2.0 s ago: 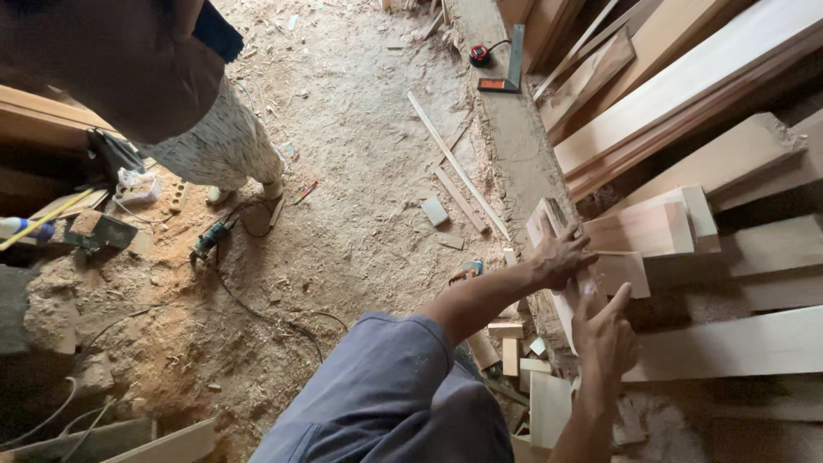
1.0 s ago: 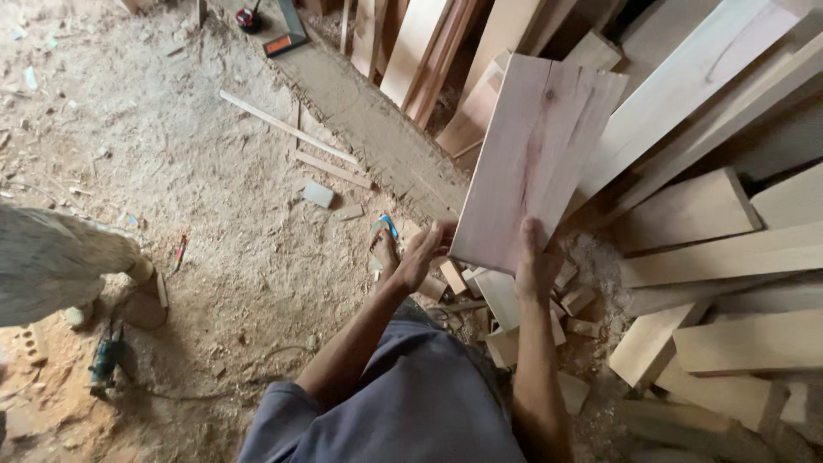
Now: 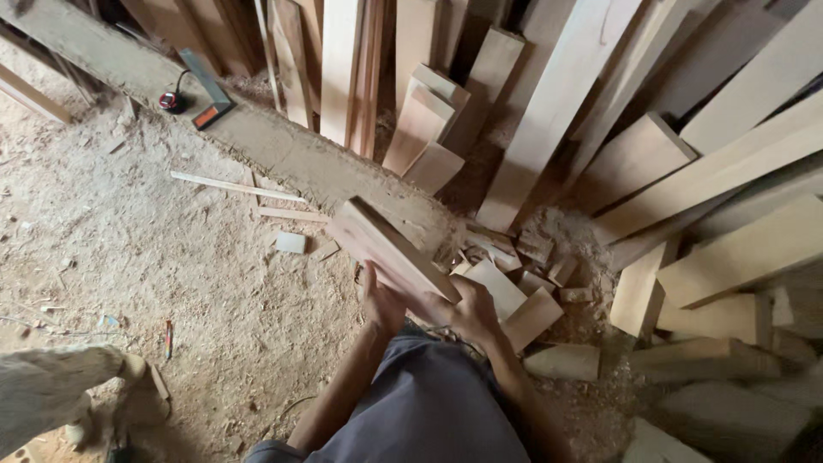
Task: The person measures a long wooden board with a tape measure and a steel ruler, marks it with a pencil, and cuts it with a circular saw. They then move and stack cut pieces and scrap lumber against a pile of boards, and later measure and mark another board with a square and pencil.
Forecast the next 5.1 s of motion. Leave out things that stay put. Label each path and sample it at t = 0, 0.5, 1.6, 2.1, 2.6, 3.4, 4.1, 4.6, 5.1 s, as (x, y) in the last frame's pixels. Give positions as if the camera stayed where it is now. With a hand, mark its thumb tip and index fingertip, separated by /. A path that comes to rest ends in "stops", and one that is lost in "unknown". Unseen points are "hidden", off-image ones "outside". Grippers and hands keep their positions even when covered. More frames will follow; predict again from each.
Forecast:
wide pinkish wooden board: (393, 260) (405, 261) (334, 253) (334, 261) (357, 269) (398, 270) (394, 279) (397, 279) (388, 259)
left hand: (364, 264)/(390, 255) (381, 264)/(379, 260) (311, 240)/(349, 232) (343, 235)/(363, 227) (354, 238)/(384, 232) (399, 240)/(422, 232) (395, 250)/(422, 252) (403, 278)/(431, 289) (371, 261)/(389, 276)
right hand: (429, 294)/(437, 282) (438, 292)/(447, 285) (416, 304)/(439, 265) (424, 333)/(439, 287) (465, 346)/(480, 316) (474, 352)/(489, 324) (449, 368)/(468, 319) (426, 339)/(431, 318) (417, 327)/(427, 294)

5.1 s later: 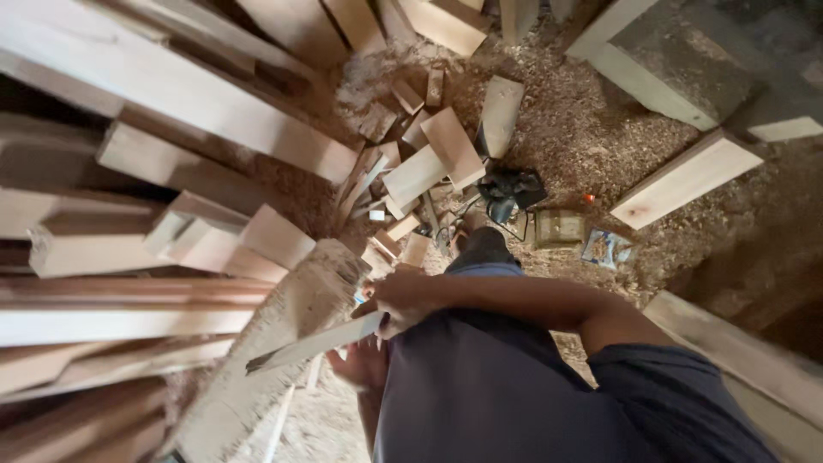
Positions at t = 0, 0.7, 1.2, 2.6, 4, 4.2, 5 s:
wide pinkish wooden board: (321, 341) (332, 283) (326, 287) (324, 300) (319, 303) (319, 303) (325, 304)
left hand: (328, 345)/(350, 323) (272, 317)/(241, 320) (287, 317)/(250, 310) (295, 297)/(242, 310) (273, 295)/(260, 304) (272, 295)/(257, 303) (271, 301)/(263, 309)
right hand: (386, 335)/(356, 316) (368, 262)/(382, 230) (362, 246)/(375, 219) (375, 271)/(373, 247) (373, 268)/(374, 255) (375, 270)/(381, 259) (380, 280)/(383, 277)

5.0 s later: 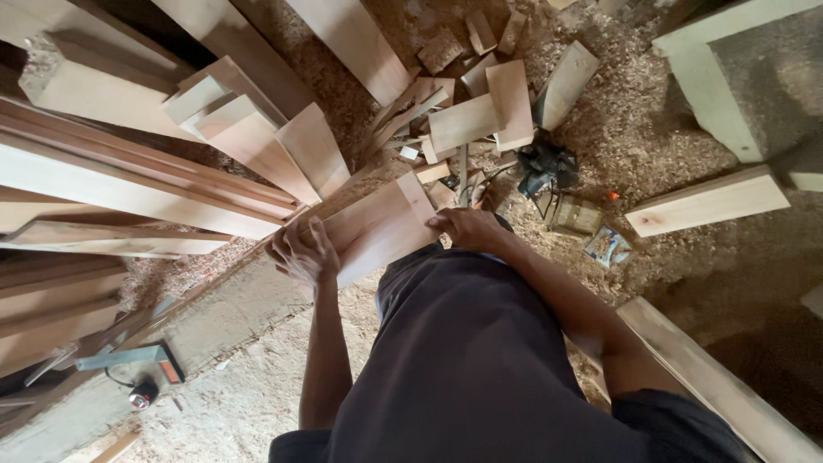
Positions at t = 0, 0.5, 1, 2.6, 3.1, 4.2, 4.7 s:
black pencil: hidden hidden hidden hidden (388, 215) (371, 201) (369, 204)
right hand: (436, 223)/(434, 220) (441, 219)/(442, 214) (442, 214)/(447, 210) (614, 176)/(620, 171) (392, 219)/(387, 209) (364, 206)/(368, 194) (365, 208)/(370, 201)

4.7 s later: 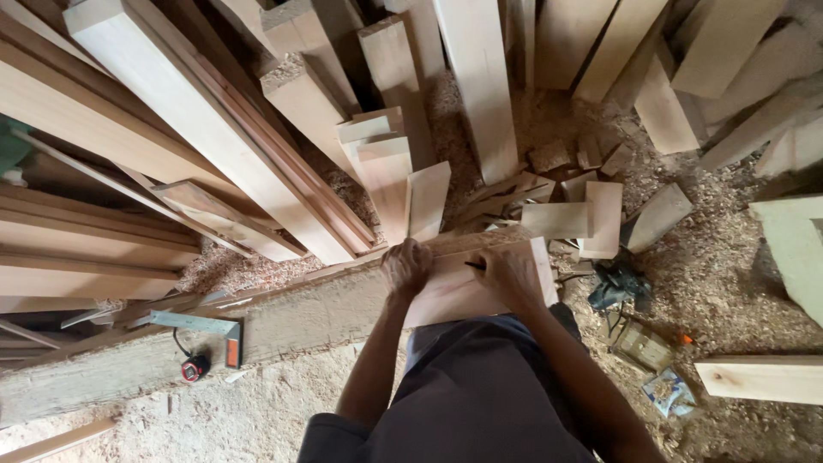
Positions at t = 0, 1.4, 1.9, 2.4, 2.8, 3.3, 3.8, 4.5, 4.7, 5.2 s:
steel try square with orange handle: (206, 327) (206, 327) (206, 327) (206, 327) (206, 327) (206, 327) (206, 327) (224, 307) (298, 272) (447, 305)
black pencil: (476, 265) (461, 238) (550, 278) (554, 312) (542, 335) (490, 353) (505, 362) (489, 359) (494, 354) (574, 325)
left hand: (424, 244)/(418, 248) (440, 251)/(439, 248) (437, 258)/(435, 254) (436, 260)/(434, 258) (447, 252)/(444, 252) (369, 278)/(369, 274) (202, 374)/(201, 385) (252, 325)/(242, 316) (291, 326)/(301, 313) (399, 313)/(402, 322)
right hand: (472, 267)/(477, 262) (466, 242)/(474, 239) (544, 276)/(545, 278) (545, 310)/(548, 316) (531, 331)/(534, 333) (486, 358)/(492, 354) (493, 366)/(503, 359) (481, 364)/(492, 357) (488, 360)/(496, 354) (559, 317)/(563, 318)

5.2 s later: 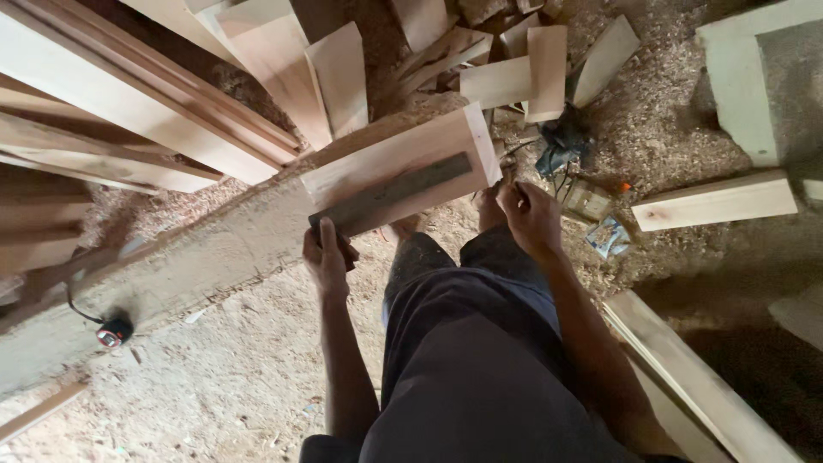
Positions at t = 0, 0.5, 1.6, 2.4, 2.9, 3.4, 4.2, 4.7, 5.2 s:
steel try square with orange handle: (379, 199) (388, 216) (388, 223) (387, 218) (387, 218) (386, 215) (389, 211) (392, 206) (379, 195)
black pencil: (521, 194) (506, 196) (504, 197) (486, 167) (474, 165) (473, 165) (505, 191) (507, 185) (514, 186)
left hand: (324, 220)/(332, 230) (336, 233)/(335, 252) (348, 241)/(332, 256) (353, 234)/(343, 253) (356, 232)/(346, 254) (355, 230)/(343, 251) (349, 229)/(339, 248) (351, 226)/(342, 247) (331, 215)/(310, 218)
right hand: (504, 189)/(509, 189) (480, 186)/(478, 172) (480, 192)/(477, 174) (453, 174)/(454, 176) (442, 177)/(442, 173) (439, 173)/(439, 170) (479, 181)/(481, 171) (481, 176)/(483, 167) (493, 176)/(491, 162)

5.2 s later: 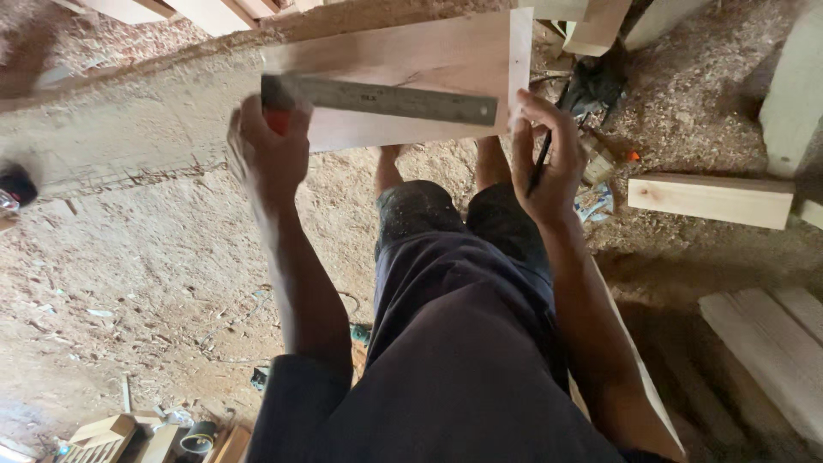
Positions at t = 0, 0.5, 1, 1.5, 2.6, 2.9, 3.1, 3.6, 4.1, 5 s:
steel try square with orange handle: (370, 99) (425, 93) (434, 94) (440, 97) (433, 96) (419, 108) (412, 119) (397, 125) (425, 117) (257, 189)
black pencil: (545, 144) (538, 165) (531, 156) (505, 95) (630, 71) (562, 108) (559, 56) (585, 26) hidden hidden
pale rectangular wood offcut: (556, 8) (556, 8) (556, 8) (556, 8) (556, 8) (556, 8) (556, 8) outside (705, 73) (453, 65)
left hand: (304, 110)/(274, 107) (405, 15)/outside (415, 13)/outside (432, 28)/outside (419, 32)/outside (397, 39)/outside (382, 58)/(357, 15) (365, 87)/(330, 51) (395, 42)/outside (162, 187)/(175, 185)
right hand: (524, 122)/(528, 103) (517, 150)/(525, 127) (510, 137)/(515, 131) (491, 85)/(493, 66) (624, 54)/(609, 61) (552, 97)/(544, 110) (549, 48)/(544, 64) outside/(558, 1) (680, 36)/(679, 43) (489, 120)/(483, 125)

